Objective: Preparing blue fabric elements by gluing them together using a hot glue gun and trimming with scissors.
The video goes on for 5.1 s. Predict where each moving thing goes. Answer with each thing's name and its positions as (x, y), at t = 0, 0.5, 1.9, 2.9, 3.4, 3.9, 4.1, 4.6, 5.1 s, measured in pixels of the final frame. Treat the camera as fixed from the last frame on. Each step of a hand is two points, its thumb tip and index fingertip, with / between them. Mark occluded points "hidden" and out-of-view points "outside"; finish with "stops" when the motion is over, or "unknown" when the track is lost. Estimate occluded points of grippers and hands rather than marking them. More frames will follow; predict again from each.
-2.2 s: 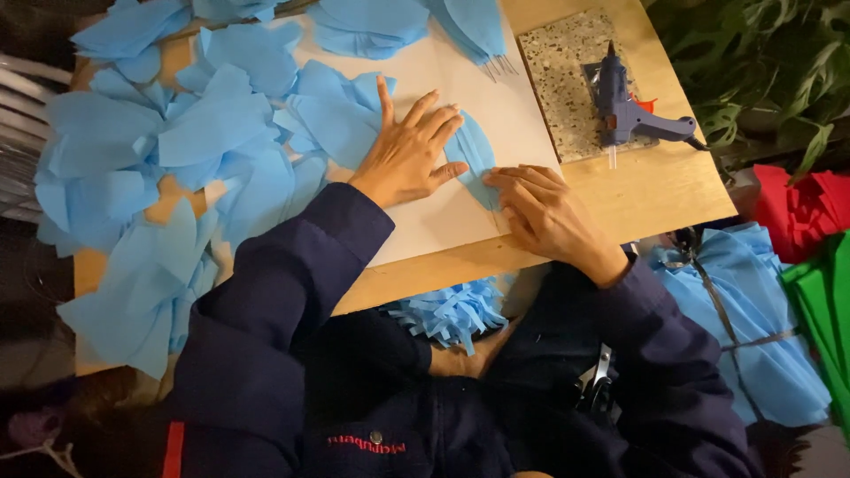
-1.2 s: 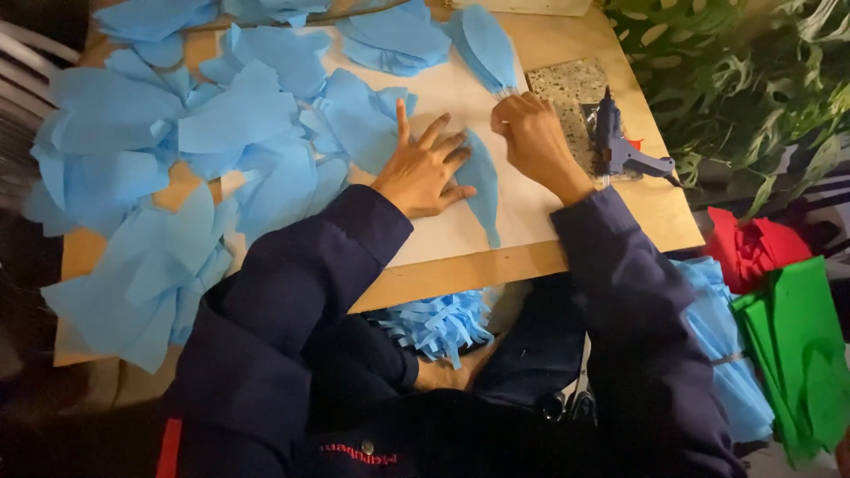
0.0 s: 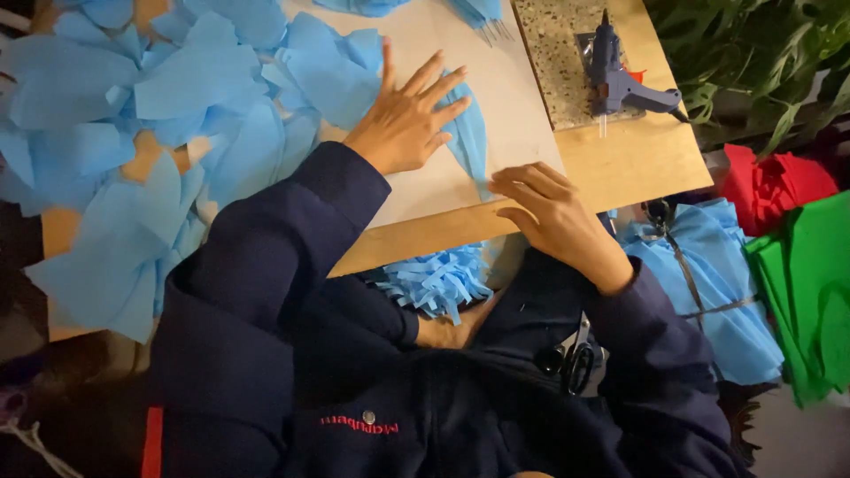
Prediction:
dark blue hot glue gun: (618, 82) (618, 82) (618, 82) (618, 82) (625, 74) (627, 126) (561, 143) (527, 126) (525, 126)
thin metal wire: (487, 194) (477, 187) (477, 187) (472, 164) stops
narrow blue fabric strip: (471, 150) (465, 140) (464, 138) (464, 120) (442, 85) (452, 81) (449, 67) (441, 63) (443, 64)
left hand: (450, 134)/(465, 104) (435, 121)/(459, 116) (437, 135)/(461, 125) (453, 115)/(460, 113) (464, 96)/(427, 131) (467, 96)/(429, 126) (468, 91)/(428, 122) stops
right hand: (499, 207)/(491, 186) (486, 188)/(485, 196) (487, 197)/(491, 199) (640, 110)/(625, 71) (641, 112)/(639, 63) (617, 144)/(639, 117) (566, 165)/(574, 138) (521, 143)/(537, 126) (519, 141)/(536, 124)

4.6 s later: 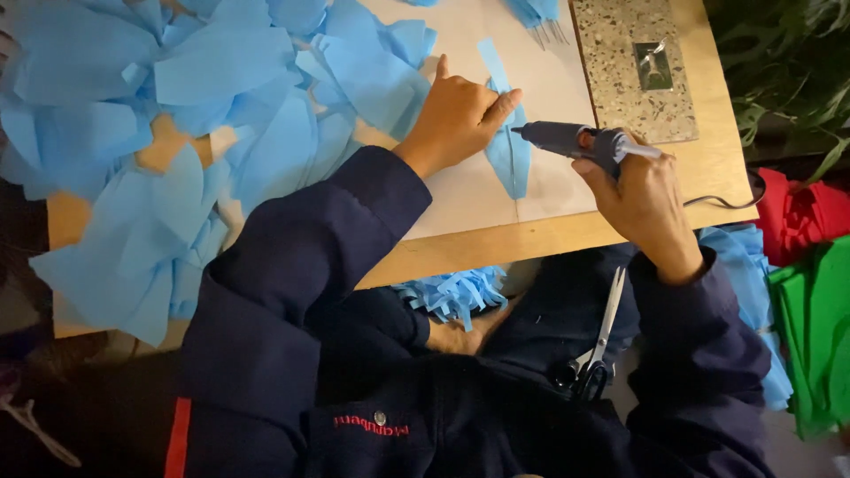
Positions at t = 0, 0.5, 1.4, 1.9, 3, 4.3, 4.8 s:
right hand: (576, 163)/(592, 145) (574, 161)/(591, 142) (576, 161)/(598, 150) (575, 160)/(614, 179) (575, 158)/(619, 181) (580, 170)/(619, 185) (580, 172)/(620, 189)

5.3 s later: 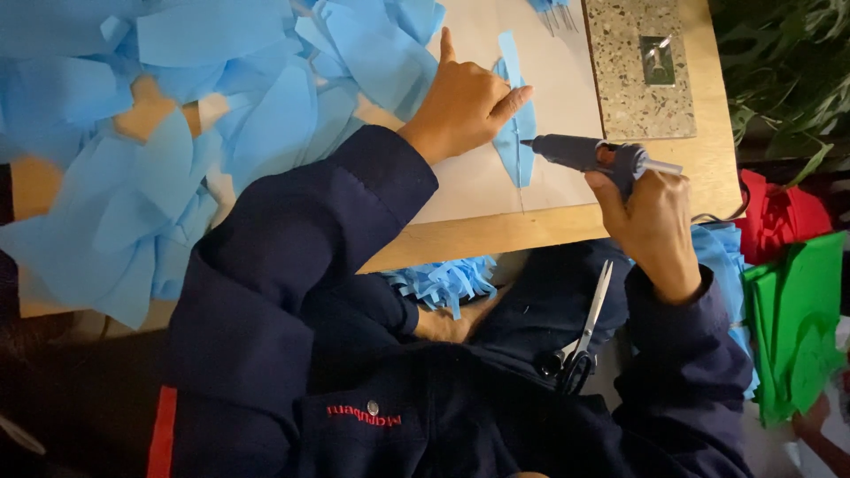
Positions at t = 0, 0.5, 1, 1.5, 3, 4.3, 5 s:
dark blue hot glue gun: (594, 155) (591, 159) (594, 158) (590, 158) (594, 171) (599, 178) (584, 202)
right hand: (590, 175)/(624, 190) (588, 178)/(630, 200) (589, 178)/(629, 200) (587, 179)/(609, 171) (589, 190)/(628, 210) (590, 196)/(610, 180) (602, 209)/(609, 177)

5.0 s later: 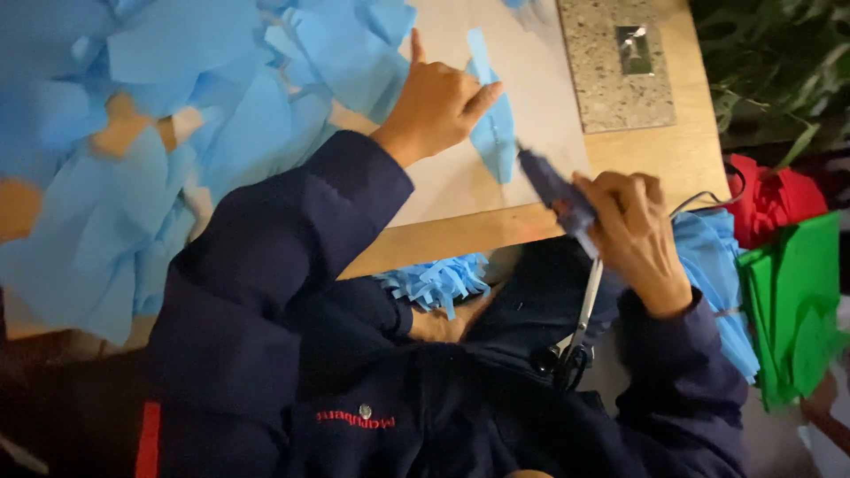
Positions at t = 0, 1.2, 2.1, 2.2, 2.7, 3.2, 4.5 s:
dark blue hot glue gun: (560, 197) (654, 92) stops
narrow blue fabric strip: (479, 56) (482, 69) (491, 127) (491, 130) (486, 131) (487, 135) (492, 130)
left hand: (499, 88)/(452, 119) (501, 96)/(456, 123) (474, 130)/(491, 105) (468, 129)/(490, 110) (464, 125)/(486, 117) (471, 139)/(486, 123) (499, 167)/(500, 147)
right hand: (579, 202)/(583, 171) (523, 115)/(533, 44) (524, 162)/(514, 167) (527, 163)/(515, 168) (518, 163)/(508, 170) (526, 174)/(498, 163) (530, 165)/(513, 174)

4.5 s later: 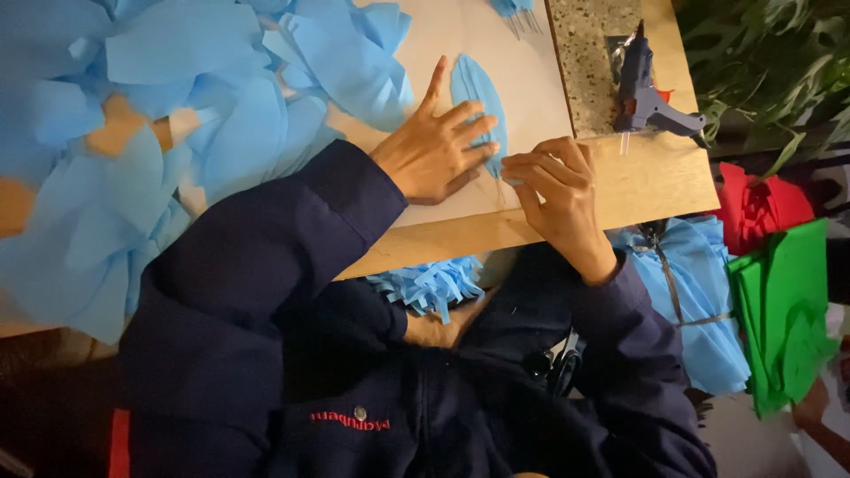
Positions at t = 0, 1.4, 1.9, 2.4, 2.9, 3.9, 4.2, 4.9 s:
dark blue hot glue gun: (641, 98) (700, 99) (588, 179) (568, 171) stops
narrow blue fabric strip: (487, 133) (489, 121) (483, 114) stops
left hand: (493, 170)/(495, 150) (497, 146)/(487, 153) stops
right hand: (524, 167)/(507, 176) (677, 128)/(706, 93) (585, 200)/(603, 178) (557, 189)/(576, 172) stops

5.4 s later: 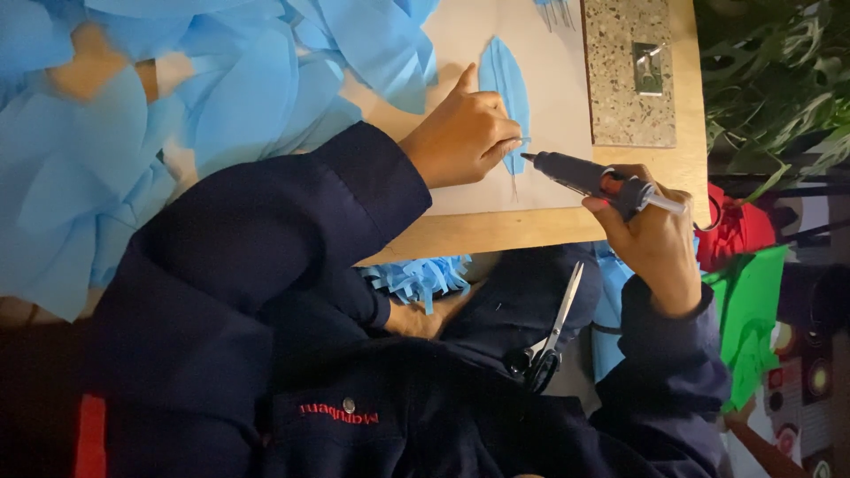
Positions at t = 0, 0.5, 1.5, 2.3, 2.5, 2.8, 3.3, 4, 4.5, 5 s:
dark blue hot glue gun: (598, 179) (588, 186) (590, 186) (589, 184) (587, 185) (597, 186) (590, 185) (587, 184) (590, 187) (596, 196)

